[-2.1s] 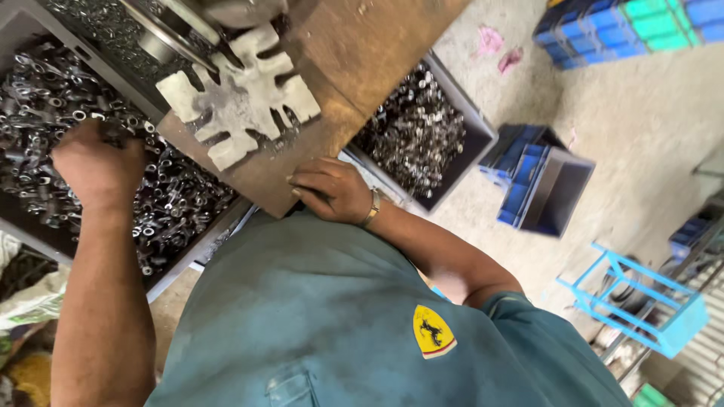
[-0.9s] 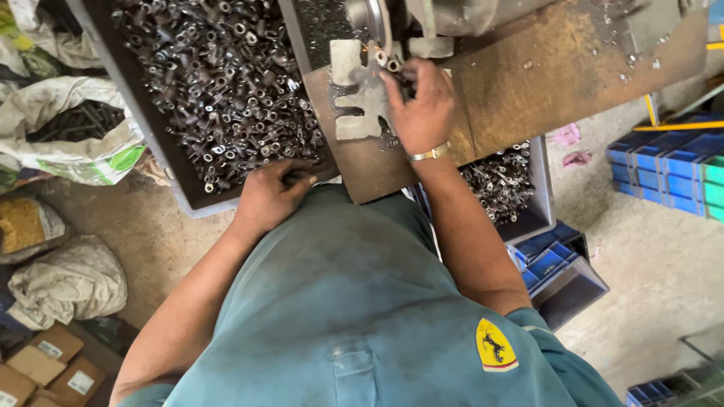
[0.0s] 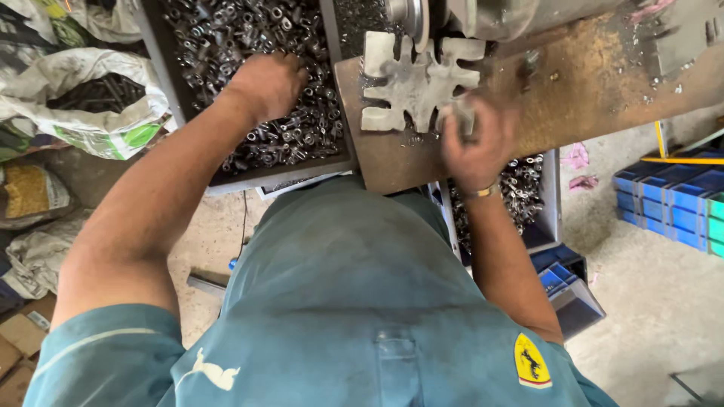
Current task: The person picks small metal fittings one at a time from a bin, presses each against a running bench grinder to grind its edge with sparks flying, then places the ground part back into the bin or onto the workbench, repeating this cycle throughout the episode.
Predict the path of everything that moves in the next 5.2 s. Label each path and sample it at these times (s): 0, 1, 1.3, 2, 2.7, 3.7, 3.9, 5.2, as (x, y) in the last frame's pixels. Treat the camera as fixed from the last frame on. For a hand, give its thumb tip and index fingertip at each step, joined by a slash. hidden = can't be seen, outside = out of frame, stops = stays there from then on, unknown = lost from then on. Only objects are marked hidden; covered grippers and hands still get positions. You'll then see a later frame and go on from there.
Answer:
small metal fitting: (455, 114) (428, 66) (429, 55) (534, 71) stops
small metal fitting: hidden (306, 163) (309, 169) (350, 126) (429, 63) hidden hidden hidden
small metal fitting: hidden hidden hidden hidden hidden (334, 121) (394, 141) (426, 66)
left hand: (297, 84)/(296, 79) (320, 166)/(319, 153) (320, 175)/(314, 164) (340, 119)/(340, 108) (277, 136)/(265, 118) (337, 123)/(342, 107) (265, 73)/(256, 41) (269, 145)/(270, 126)
right hand: (452, 109)/(470, 96) (417, 71)/(445, 62) (416, 62)/(444, 54) (392, 151)/(414, 122) (416, 67)/(443, 65) (374, 146)/(380, 120) (377, 136)/(382, 118) (415, 68)/(442, 62)

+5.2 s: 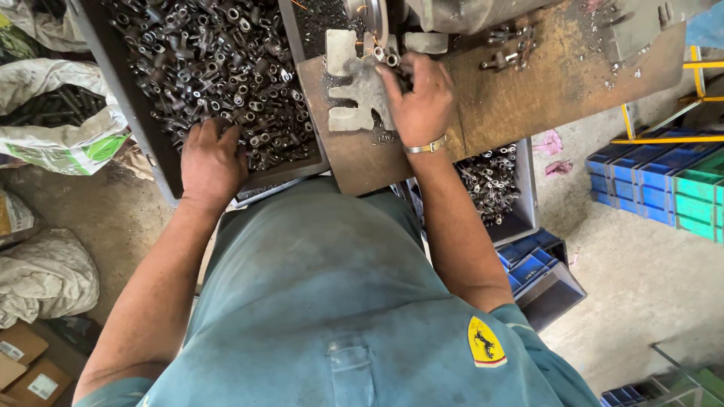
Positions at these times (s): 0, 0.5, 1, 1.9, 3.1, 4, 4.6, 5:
small metal fitting: (393, 62) (400, 77) (483, 98) (483, 98) hidden hidden hidden hidden
small metal fitting: hidden hidden (388, 103) (392, 56) hidden hidden hidden hidden
small metal fitting: hidden hidden hidden hidden hidden (390, 63) (419, 77) hidden
small metal fitting: hidden hidden hidden hidden hidden hidden (287, 152) (388, 115)
left hand: (239, 151)/(238, 131) (233, 134)/(231, 123) (331, 133)/(328, 110) (223, 133)/(205, 117) (185, 137)/(182, 114) (187, 138)/(180, 123) (293, 153)/(288, 144) (343, 139)/(342, 119)
right hand: (382, 64)/(407, 57) (386, 73)/(406, 60) (379, 111)/(396, 99) (380, 66)/(400, 58) (386, 71)/(405, 65) (385, 75)/(405, 67) (405, 68)/(417, 57) (379, 124)/(392, 108)

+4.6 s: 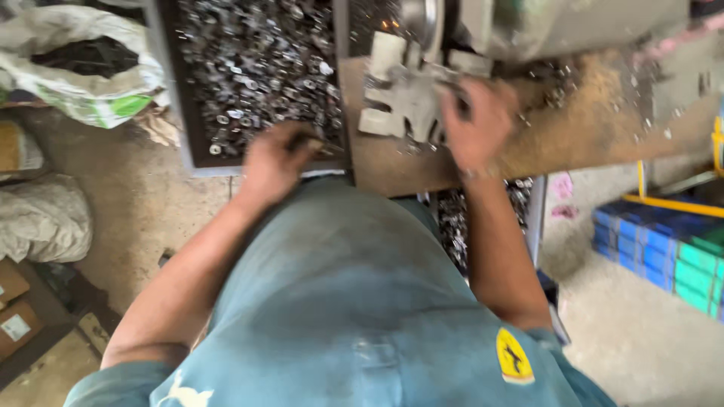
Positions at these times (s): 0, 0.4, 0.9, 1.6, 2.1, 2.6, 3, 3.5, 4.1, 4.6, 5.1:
small metal fitting: (310, 144) (417, 127) (434, 75) (447, 75) (429, 104) hidden hidden hidden hidden hidden hidden
small metal fitting: hidden hidden (289, 151) (291, 160) (348, 145) (416, 125) (429, 79) (428, 70) hidden hidden hidden
small metal fitting: hidden hidden hidden hidden hidden hidden hidden hidden (388, 146) (431, 75) (433, 74)
left hand: (316, 146)/(312, 136) (368, 142)/(370, 122) (299, 155)/(294, 139) (302, 167)/(294, 149) (286, 135)/(290, 124) (346, 135)/(345, 107) (220, 101)/(206, 89) (228, 96)/(213, 89) (363, 155)/(370, 143) (265, 136)/(261, 124) (277, 136)/(273, 125)
right hand: (443, 84)/(457, 77) (405, 133)/(422, 121) (423, 80)/(444, 78) (427, 75)/(455, 72) (429, 110)/(445, 106) (402, 126)/(420, 116) (421, 83)/(442, 82) (419, 71)/(444, 65) (388, 152)/(402, 136) (420, 78)/(445, 74) (418, 71)/(444, 69)

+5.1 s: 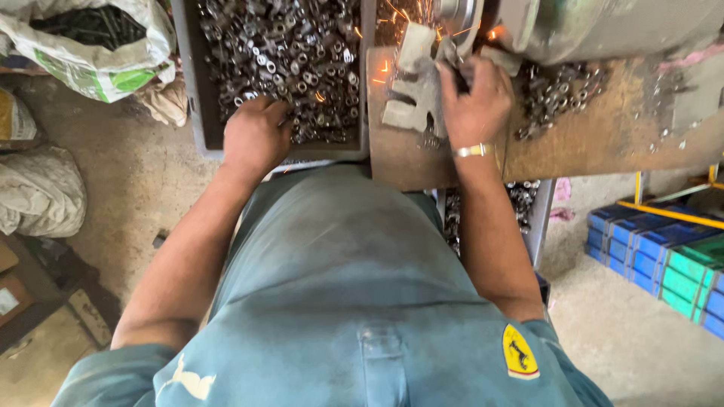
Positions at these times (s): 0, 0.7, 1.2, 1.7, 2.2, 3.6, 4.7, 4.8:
small metal fitting: hidden (387, 126) (474, 105) (460, 101) (455, 80) hidden hidden hidden
small metal fitting: hidden hidden hidden hidden (245, 106) (438, 113) (449, 102) (448, 101)
left hand: (290, 121)/(287, 110) (384, 119)/(391, 102) (252, 96)/(253, 75) (223, 91)/(221, 81) (250, 112)/(248, 97) (372, 127)/(385, 103) (264, 31)/(259, 7) (249, 25)/(255, 9)
right hand: (441, 64)/(468, 64) (383, 143)/(404, 126) (455, 96)/(483, 85) (453, 101)/(468, 81) (441, 86)/(470, 76) (429, 122)/(448, 112) (442, 99)/(463, 99) (445, 109)/(464, 111)

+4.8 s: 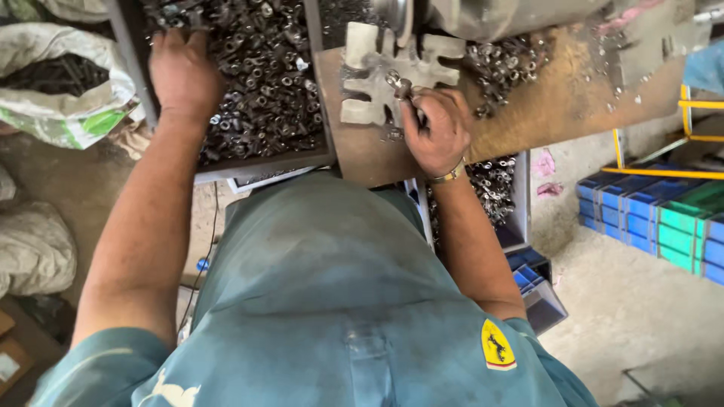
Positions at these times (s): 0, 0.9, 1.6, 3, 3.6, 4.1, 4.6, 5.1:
small metal fitting: hidden (414, 79) (412, 57) hidden hidden hidden hidden hidden
small metal fitting: hidden hidden hidden (406, 69) (420, 57) (442, 95) hidden hidden
small metal fitting: hidden hidden hidden (295, 147) (300, 142) (326, 143) (356, 145) (404, 63)
left hand: (202, 50)/(206, 34) (289, 104)/(288, 86) (200, 74)/(180, 54) (308, 155)/(308, 144) (303, 148)/(298, 134) (291, 78)/(284, 60) (347, 122)/(358, 104) (320, 156)/(320, 136)
right hand: (405, 102)/(422, 100) (400, 81)/(424, 68) (393, 57)/(422, 52) (391, 68)/(415, 61) (397, 58)/(424, 49) (431, 83)/(452, 77) (354, 150)/(359, 130) (396, 67)/(415, 61)

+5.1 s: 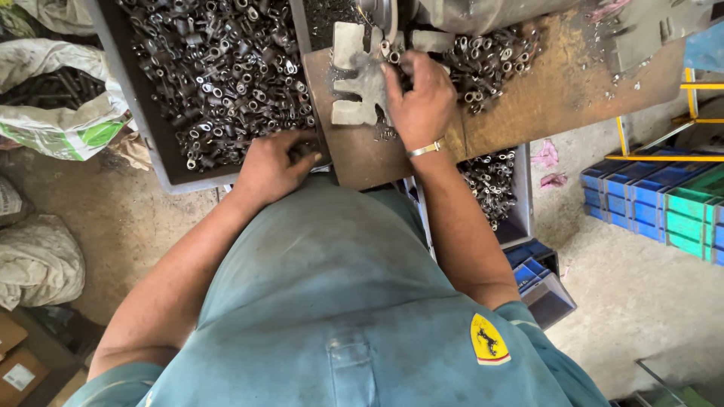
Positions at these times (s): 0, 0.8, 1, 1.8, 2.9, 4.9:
small metal fitting: (395, 60) (400, 92) (427, 98) hidden hidden hidden
small metal fitting: (302, 149) hidden hidden (392, 65) (412, 87) hidden
left hand: (315, 158)/(314, 138) (276, 46)/(281, 23) (273, 59)/(279, 36) (308, 143)/(305, 120) (245, 49)/(254, 34) (265, 161)/(264, 149)
right hand: (387, 65)/(406, 58) (397, 93)/(412, 90) (418, 95)/(437, 89) (382, 72)/(402, 63) (415, 93)/(425, 88) unknown

